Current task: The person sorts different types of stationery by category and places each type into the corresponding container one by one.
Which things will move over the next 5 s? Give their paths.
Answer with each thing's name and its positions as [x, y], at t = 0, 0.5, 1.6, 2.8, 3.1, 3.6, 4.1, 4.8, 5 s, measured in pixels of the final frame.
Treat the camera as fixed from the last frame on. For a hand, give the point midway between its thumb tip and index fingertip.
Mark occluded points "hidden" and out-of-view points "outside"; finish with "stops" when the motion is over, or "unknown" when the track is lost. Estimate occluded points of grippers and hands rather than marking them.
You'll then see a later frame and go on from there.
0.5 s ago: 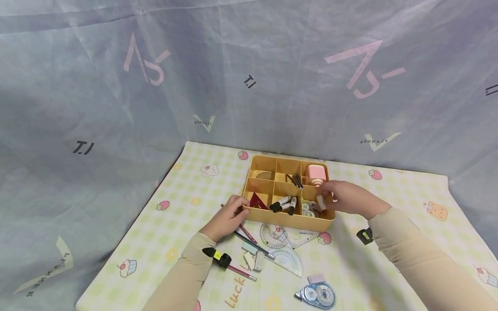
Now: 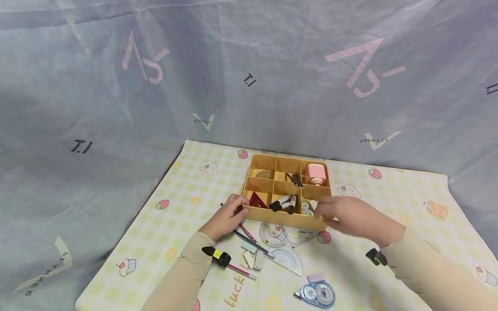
pink eraser: [316, 278] hidden [328, 201] [325, 214] stops
left hand: [250, 209] [250, 209] [250, 209] [257, 175] [271, 171] [268, 178] [268, 178] [269, 176] [270, 171]
right hand: [320, 224] [310, 284] [325, 201] [331, 199] stops

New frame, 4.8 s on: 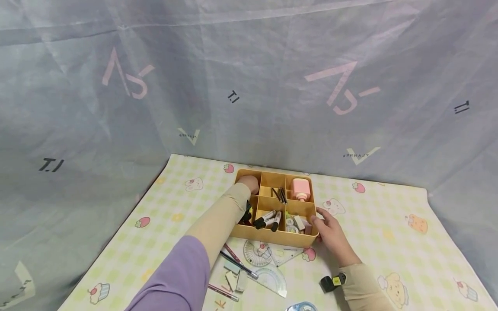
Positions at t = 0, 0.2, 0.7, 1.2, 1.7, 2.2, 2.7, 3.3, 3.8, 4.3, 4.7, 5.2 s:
tinted translucent protractor: hidden hidden [250, 176] [237, 199] [238, 216] stops
blue correction tape: [302, 307] [302, 307] [302, 307] [302, 307] [302, 307] [302, 307] [302, 307] [302, 307] outside outside [295, 258] [253, 175]
left hand: [254, 190] [254, 185] [250, 170] [238, 190] [237, 207] [238, 212] [213, 209] [261, 267] outside outside [297, 261] [254, 178]

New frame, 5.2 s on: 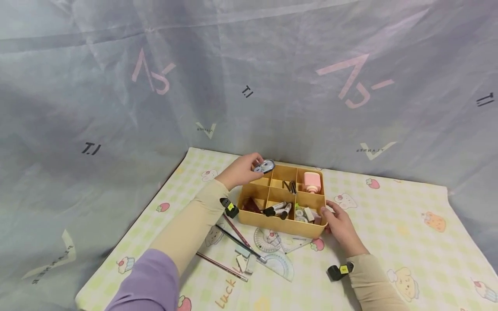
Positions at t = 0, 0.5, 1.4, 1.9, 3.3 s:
blue correction tape: [264, 167] [264, 170] [263, 181] stops
left hand: [265, 170] [260, 172] [270, 170] [311, 215] [314, 216]

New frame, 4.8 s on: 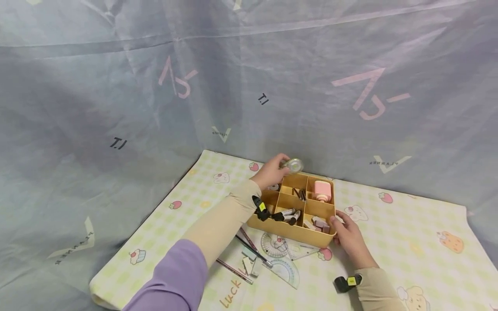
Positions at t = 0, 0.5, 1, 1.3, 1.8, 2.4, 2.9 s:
green correction tape: [293, 165] [270, 173] [275, 184] stops
dark red pencil: [248, 239] [248, 239] [248, 239] [248, 239] [243, 230] [248, 227] [254, 180]
left hand: [292, 165] [268, 171] [268, 169] [256, 176] [233, 212] [230, 207] [238, 153]

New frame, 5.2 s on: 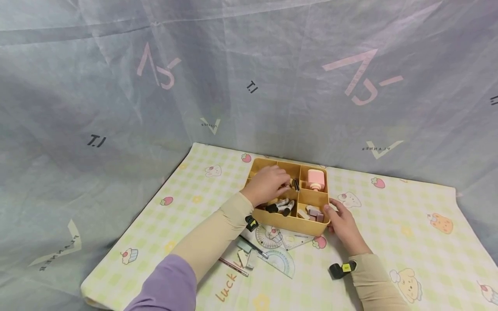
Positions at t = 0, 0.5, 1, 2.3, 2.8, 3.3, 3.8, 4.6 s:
dark blue pencil: [253, 247] [253, 247] [253, 247] [239, 218] [254, 161] [282, 179] [286, 185] [285, 182]
left hand: [289, 189] [293, 192] [256, 184] [228, 196] [237, 151] [277, 177] [286, 190] [280, 186]

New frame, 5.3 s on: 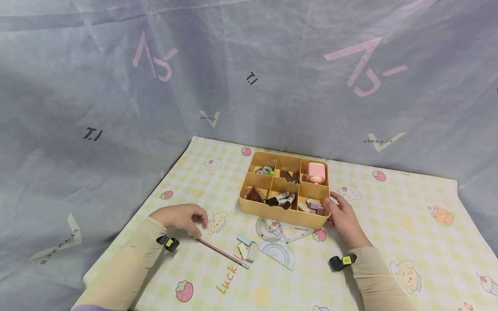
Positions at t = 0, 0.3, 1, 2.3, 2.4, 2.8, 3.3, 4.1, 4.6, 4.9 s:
pink striped pencil: [222, 252] [222, 252] [234, 218] [287, 176] [289, 177] [288, 176] [288, 176] [288, 176] [288, 176] hidden
light blue eraser: [244, 239] [244, 239] [244, 239] [244, 239] [244, 239] [244, 239] [244, 239] [252, 222] [298, 201] [309, 200]
left hand: [203, 233] [195, 239] [208, 196] [282, 180] [285, 181] [287, 182] [252, 204] [250, 222] [295, 204] [304, 203]

